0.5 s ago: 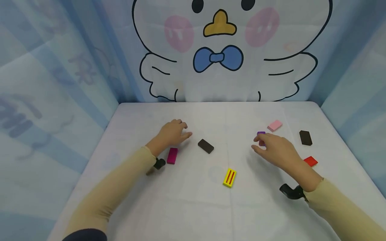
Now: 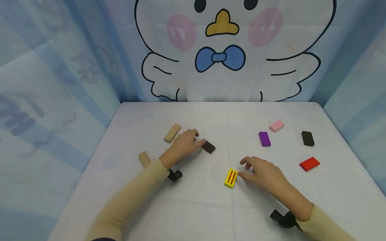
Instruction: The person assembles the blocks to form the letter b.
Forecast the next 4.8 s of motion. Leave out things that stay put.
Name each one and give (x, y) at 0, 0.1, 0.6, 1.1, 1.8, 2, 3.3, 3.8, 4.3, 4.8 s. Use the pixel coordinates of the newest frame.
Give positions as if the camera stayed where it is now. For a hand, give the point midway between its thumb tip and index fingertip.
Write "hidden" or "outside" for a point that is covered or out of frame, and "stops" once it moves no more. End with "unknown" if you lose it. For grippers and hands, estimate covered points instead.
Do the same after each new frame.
yellow block with red stripes: (232, 178) (232, 178) (229, 177) (223, 170) (219, 168) (218, 167) (216, 164) stops
left hand: (202, 138) (203, 139) (206, 143) (206, 141) (211, 140) (213, 140) (215, 144) (200, 133) (175, 128) (173, 132)
right hand: (240, 170) (238, 174) (231, 177) (226, 170) (222, 169) (221, 168) (218, 165) (216, 163) stops

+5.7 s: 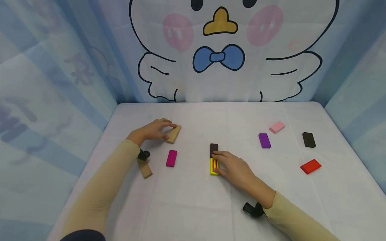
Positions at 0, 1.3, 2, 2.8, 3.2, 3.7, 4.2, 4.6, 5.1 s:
long plain wooden block: (174, 134) (189, 132) (201, 132) (213, 133) stops
left hand: (174, 132) (189, 131) (201, 130) (212, 132) (214, 133) (214, 134) (207, 130) (173, 134) (147, 158)

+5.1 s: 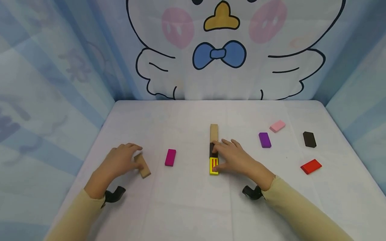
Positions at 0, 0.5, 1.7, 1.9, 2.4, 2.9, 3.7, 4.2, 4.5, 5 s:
long plain wooden block: (143, 167) (142, 164) (152, 152) (157, 146) (170, 134) (185, 127) (201, 120) (206, 117) (209, 117) (214, 116)
left hand: (145, 157) (143, 164) (152, 150) (157, 144) (170, 132) (185, 126) (200, 120) (206, 117) (209, 116) (214, 116)

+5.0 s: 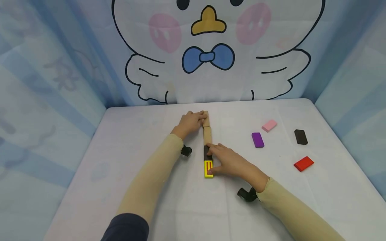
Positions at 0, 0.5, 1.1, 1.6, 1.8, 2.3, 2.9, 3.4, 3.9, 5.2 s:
light pink block: (270, 125) (270, 125) (270, 125) (270, 125) (270, 125) (268, 126) (253, 125) (241, 125) (233, 127) (219, 131)
left hand: (207, 118) (209, 118) (207, 131) (212, 145) stops
right hand: (208, 163) (208, 162) (209, 158) (255, 126) (267, 125) (272, 123) (259, 124) (247, 124) (238, 128) (224, 133)

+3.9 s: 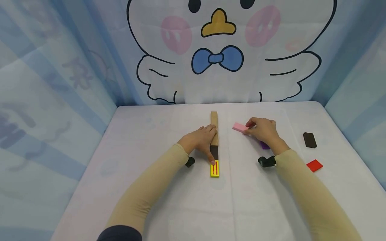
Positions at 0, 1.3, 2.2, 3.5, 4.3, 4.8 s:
light pink block: (241, 128) (227, 131) stops
purple block: (265, 146) (265, 146) (265, 146) (247, 141) (239, 140) (238, 140)
right hand: (246, 129) (232, 134) (260, 129) (250, 137) (243, 136) (242, 137)

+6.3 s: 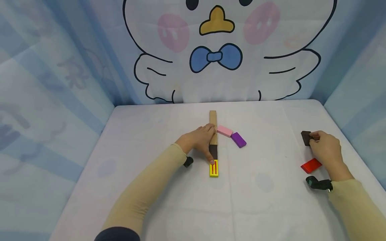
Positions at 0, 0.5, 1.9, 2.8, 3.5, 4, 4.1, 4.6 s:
dark brown block: (307, 138) (292, 142) (254, 154) (246, 154) stops
red block: (311, 166) (311, 166) (311, 166) (311, 166) (311, 166) (312, 166) (311, 165) (302, 168)
right hand: (312, 137) (296, 141) (255, 154) (248, 153) (281, 153) (313, 165) (312, 165) (300, 168)

